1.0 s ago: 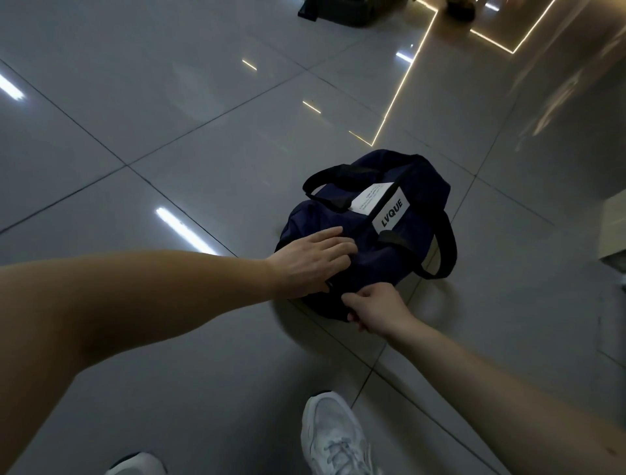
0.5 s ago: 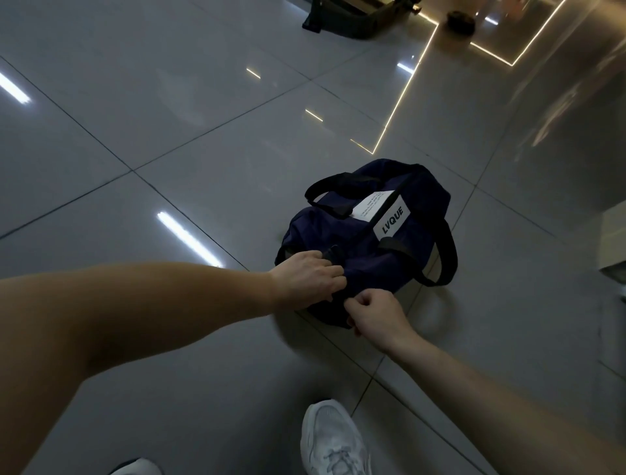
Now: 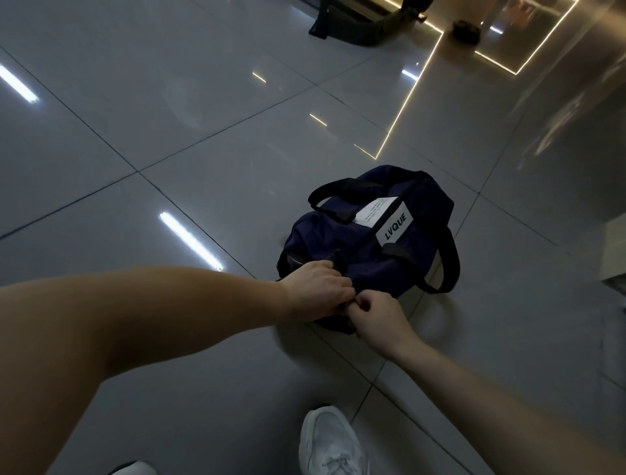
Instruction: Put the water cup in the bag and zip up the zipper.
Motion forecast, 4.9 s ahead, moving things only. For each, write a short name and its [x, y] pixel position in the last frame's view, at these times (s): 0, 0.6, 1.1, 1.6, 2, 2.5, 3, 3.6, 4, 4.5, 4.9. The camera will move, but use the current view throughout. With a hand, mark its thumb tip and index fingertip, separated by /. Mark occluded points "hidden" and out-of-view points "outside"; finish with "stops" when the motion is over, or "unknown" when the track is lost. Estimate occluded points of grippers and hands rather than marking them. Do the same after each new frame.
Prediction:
navy duffel bag with white label: [368, 246] [368, 246] [368, 247] [371, 249] [375, 250] [373, 250] [373, 253] [374, 252] [376, 253] stops
left hand: [350, 306]/[344, 302] [353, 302]/[348, 298] [356, 297]/[344, 297] [340, 299]/[329, 301] [316, 281]/[309, 280] [315, 277]/[307, 281] [299, 276]/[294, 284] [301, 270]/[293, 278] [294, 279]/[287, 287] [290, 293]/[285, 301] [289, 298]/[281, 307]
right hand: [347, 304]/[353, 319] [343, 305]/[359, 308] [349, 309]/[360, 312] [359, 315]/[371, 319] [363, 321]/[378, 325] [327, 301]/[334, 283] [338, 299]/[345, 292] [319, 289]/[330, 280] [324, 287]/[335, 286] [330, 294]/[341, 294] [327, 295]/[339, 295]

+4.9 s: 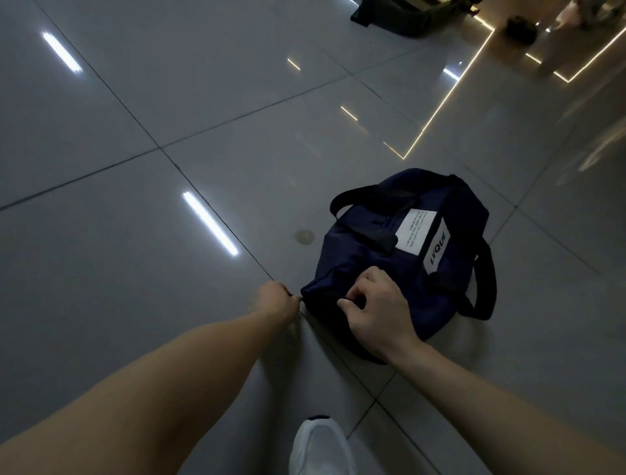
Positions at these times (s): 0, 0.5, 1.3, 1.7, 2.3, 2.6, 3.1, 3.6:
navy duffel bag with white label: [400, 263] [407, 269] [410, 268] [410, 270] [390, 261] [403, 257] [518, 365] [520, 420]
left hand: [298, 296]/[289, 305] [328, 244]/[317, 256] [337, 252]/[330, 257] [318, 216]/[315, 222] [332, 270]/[325, 272] [316, 246]/[313, 252] [415, 262]/[407, 268] [455, 319]/[433, 314]
right hand: [339, 301]/[352, 303] [374, 286]/[369, 285] [439, 292]/[446, 309] [390, 292]/[401, 321] [481, 243]/[511, 242] [515, 243]/[501, 254] outside outside

